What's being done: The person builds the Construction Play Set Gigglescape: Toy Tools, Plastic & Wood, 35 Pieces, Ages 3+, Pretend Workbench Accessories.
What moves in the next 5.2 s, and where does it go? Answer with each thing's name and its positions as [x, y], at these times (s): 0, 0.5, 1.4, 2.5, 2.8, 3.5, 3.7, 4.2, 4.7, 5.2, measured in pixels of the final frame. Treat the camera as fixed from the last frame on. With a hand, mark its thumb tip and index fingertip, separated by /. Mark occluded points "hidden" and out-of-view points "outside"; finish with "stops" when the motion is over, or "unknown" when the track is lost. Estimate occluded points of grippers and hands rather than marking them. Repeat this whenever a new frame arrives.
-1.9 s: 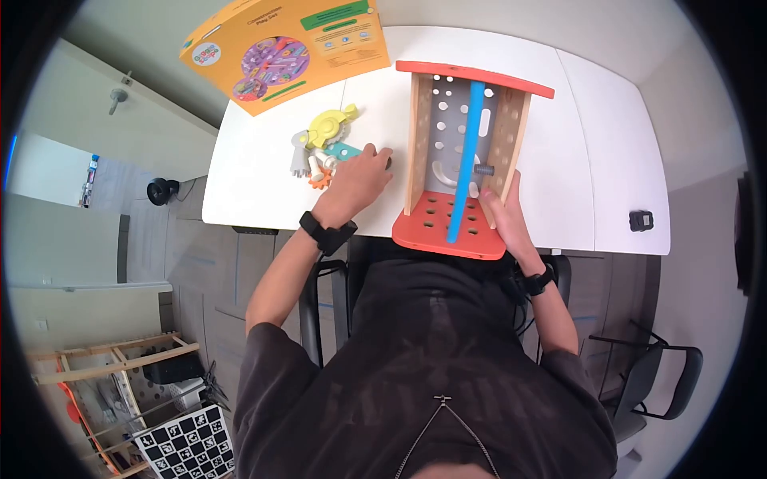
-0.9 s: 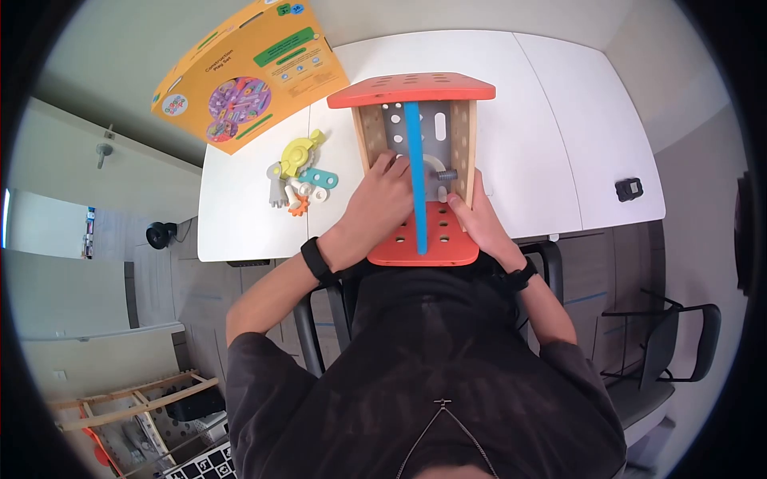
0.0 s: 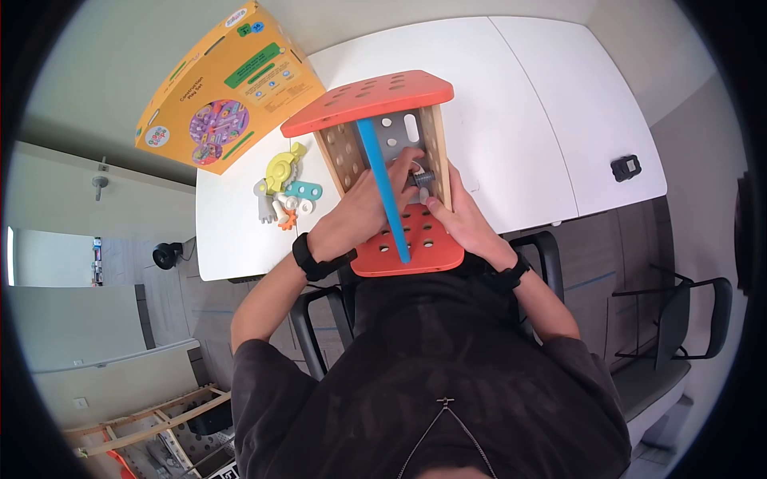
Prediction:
left hand: [416, 188]/[418, 155] [412, 189]/[404, 175] [410, 177]/[403, 170] [414, 176]/[404, 175] [412, 180]/[399, 180] [407, 180]/[402, 167] [409, 174]/[400, 162] [410, 168]/[402, 168] [415, 170]/[408, 166] [416, 169]/[410, 156]

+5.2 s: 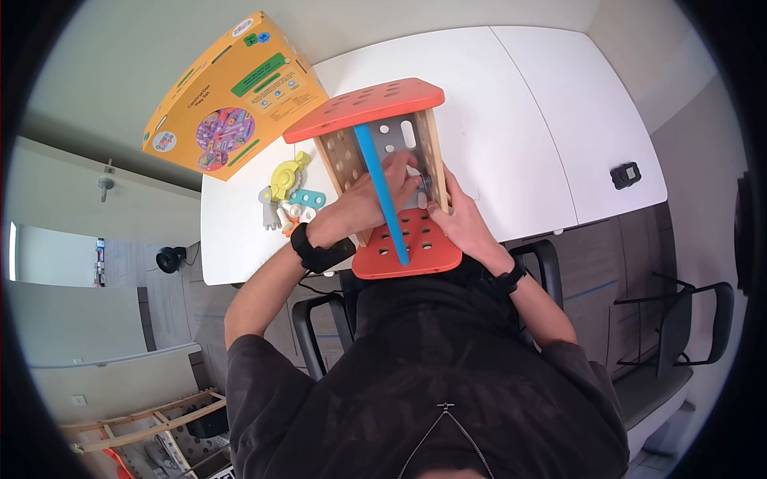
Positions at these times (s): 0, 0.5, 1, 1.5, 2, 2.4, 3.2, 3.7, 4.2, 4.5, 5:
left hand: [416, 178]/[411, 165] [421, 175]/[414, 170] [417, 174]/[420, 197] [422, 178]/[420, 191] [423, 174]/[420, 183] [426, 181]/[420, 185] [427, 183]/[422, 190] [425, 176]/[423, 197] [427, 181]/[419, 186] [427, 184]/[416, 183] [427, 183]/[418, 179]

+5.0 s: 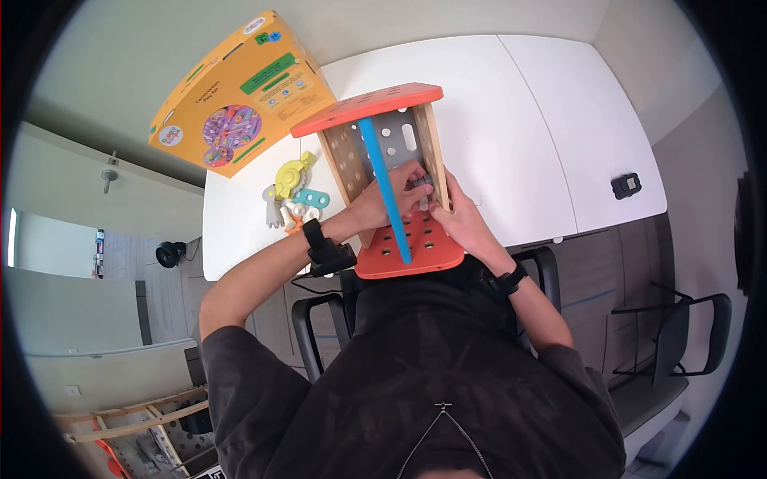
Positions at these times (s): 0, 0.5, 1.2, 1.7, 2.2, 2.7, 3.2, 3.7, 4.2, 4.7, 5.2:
wooden toy toolbox with red ends and blue handle: [386, 176] [398, 163] [390, 153] [383, 161] [386, 163] stops
orange toy gear: [295, 225] [295, 225] [295, 225] [295, 225] [294, 224] [297, 232] [366, 255] [400, 244] [397, 239] [397, 244] [385, 247]
white toy bolt: [288, 217] [288, 217] [288, 217] [288, 217] [284, 214] [312, 223] [354, 237] [372, 245] [386, 256] [387, 255] [389, 235]
left hand: [431, 186]/[422, 183] [373, 170]/[392, 157] [371, 248]/[378, 220] [302, 239]/[299, 231] [298, 230]/[287, 221] [302, 234]/[293, 226] [365, 270]/[354, 248] [371, 263]/[363, 243] [388, 269]/[382, 250] [389, 272]/[383, 244] [381, 261]/[366, 218]
right hand: [430, 207]/[440, 164] [435, 195]/[441, 156] [443, 166]/[398, 148] [445, 179]/[397, 171] [444, 191]/[396, 181] [422, 226]/[400, 190] [377, 263]/[363, 254] [404, 240]/[389, 242] [400, 243]/[388, 234] [390, 254]/[381, 229] [383, 257]/[372, 240]

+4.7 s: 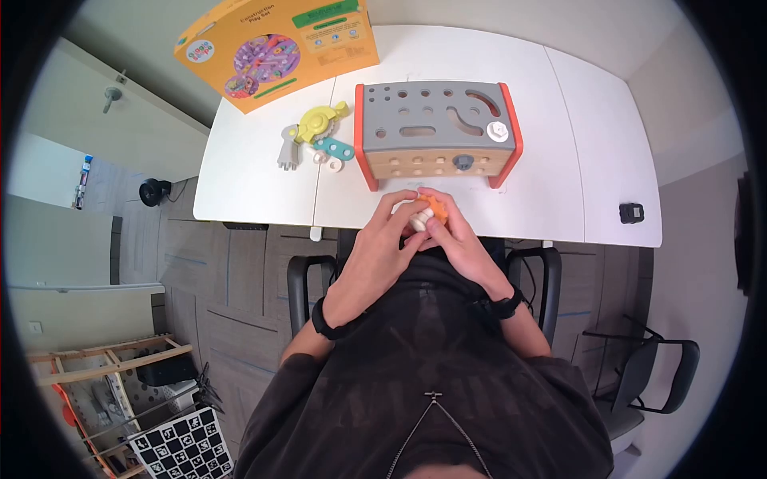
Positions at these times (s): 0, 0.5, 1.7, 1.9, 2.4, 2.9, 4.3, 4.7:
wooden toy toolbox with red ends and blue handle: [436, 132] [436, 132] [437, 130] [437, 129] [437, 129] [436, 128] [455, 135] [464, 134]
orange toy gear: [435, 208] [422, 209] [423, 174] [419, 169] [419, 166] [419, 164] [449, 174] [468, 169]
white toy bolt: [422, 218] [424, 199] [419, 171] [418, 171] [419, 170] [419, 170] [454, 180] [474, 174]
left hand: [423, 235]/[425, 204] [413, 223]/[414, 173] [425, 184]/[403, 138] [423, 178]/[405, 137] [421, 174]/[408, 138] [421, 173]/[407, 137] [425, 215]/[380, 155] [335, 168]/[329, 142]
right hand: [428, 217]/[419, 191] [417, 219]/[406, 200] [426, 185]/[420, 172] [428, 180]/[423, 164] [428, 178]/[422, 159] [431, 177]/[423, 157] [516, 154]/[537, 117] [530, 146]/[543, 108]

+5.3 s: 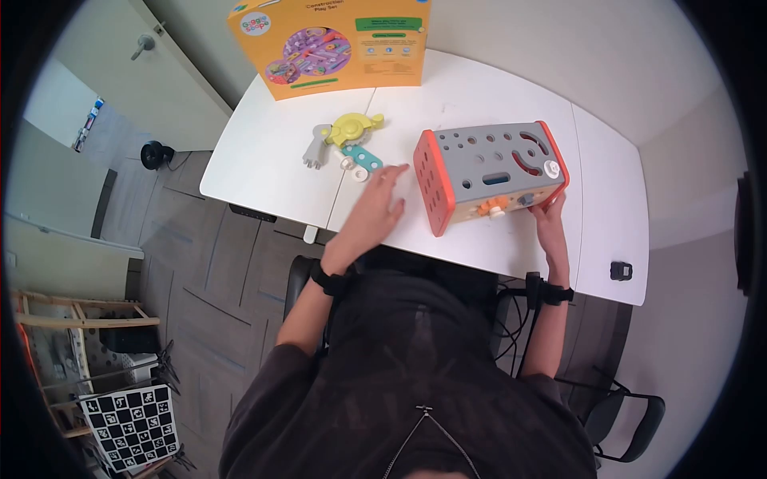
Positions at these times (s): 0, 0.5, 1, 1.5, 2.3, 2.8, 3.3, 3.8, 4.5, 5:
wooden toy toolbox with red ends and blue handle: [491, 172] [491, 171] [491, 172] [492, 172] [492, 172] [491, 172] [493, 173] [488, 184] [483, 202] [477, 193]
orange toy gear: [493, 207] [492, 206] [492, 205] [494, 205] [493, 206] [491, 205] [492, 206] [501, 158] [464, 150] hidden
white toy bolt: [496, 212] [495, 211] [496, 210] [498, 210] [496, 211] [495, 210] [495, 212] [508, 156] [462, 159] [459, 164]
white toy bolt: [346, 163] [346, 163] [346, 160] [372, 154] [407, 155] [419, 157] [423, 155] [412, 169] [412, 209] [415, 204]
left hand: [404, 204]/[407, 166] [423, 227]/[421, 174] [345, 165]/[340, 153] [363, 150]/[374, 148] [390, 155]/[402, 152] [412, 158]/[419, 154] [415, 153]/[421, 116] [410, 165]/[410, 131] [397, 200]/[413, 215] [382, 193]/[371, 181]
right hand: [537, 202]/[551, 178] [533, 202]/[537, 187] [534, 203]/[536, 190] [534, 204]/[536, 191] [536, 205]/[537, 190] [534, 205]/[535, 191] [535, 206]/[535, 195] [573, 203]/[568, 194] [551, 210]/[554, 182] [546, 193]/[548, 170]

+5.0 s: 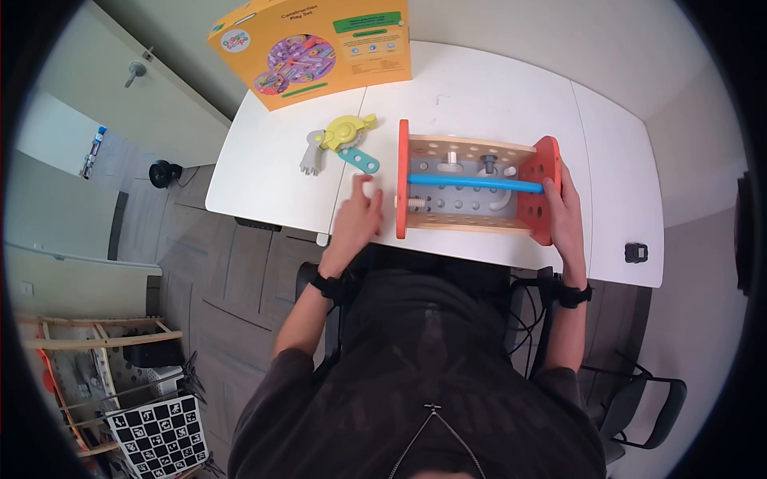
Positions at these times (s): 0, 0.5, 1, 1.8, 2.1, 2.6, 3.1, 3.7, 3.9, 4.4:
white toy bolt: [453, 157] [451, 155] [452, 154] [452, 155] [451, 155] [451, 159] [453, 142] [455, 141] [457, 142] [461, 144]
white toy nut: [358, 175] [360, 174] [438, 166] [447, 188] [442, 192] [431, 203] [429, 196] stops
left hand: [380, 193]/[369, 182] [364, 179]/[351, 170] [441, 181]/[438, 150] [415, 158]/[380, 130] [419, 161]/[398, 141] [415, 191]/[402, 150] [420, 200]/[400, 149] [421, 202]/[402, 146] [425, 204]/[405, 147] [432, 192]/[410, 149]
right hand: [547, 179]/[547, 154] [544, 163]/[541, 143] [545, 168]/[551, 141] [449, 191]/[450, 187] [445, 201]/[447, 192] [435, 208]/[438, 196] [435, 202]/[438, 193] [430, 196]/[436, 194] [426, 189]/[431, 194] [429, 199]/[434, 199]

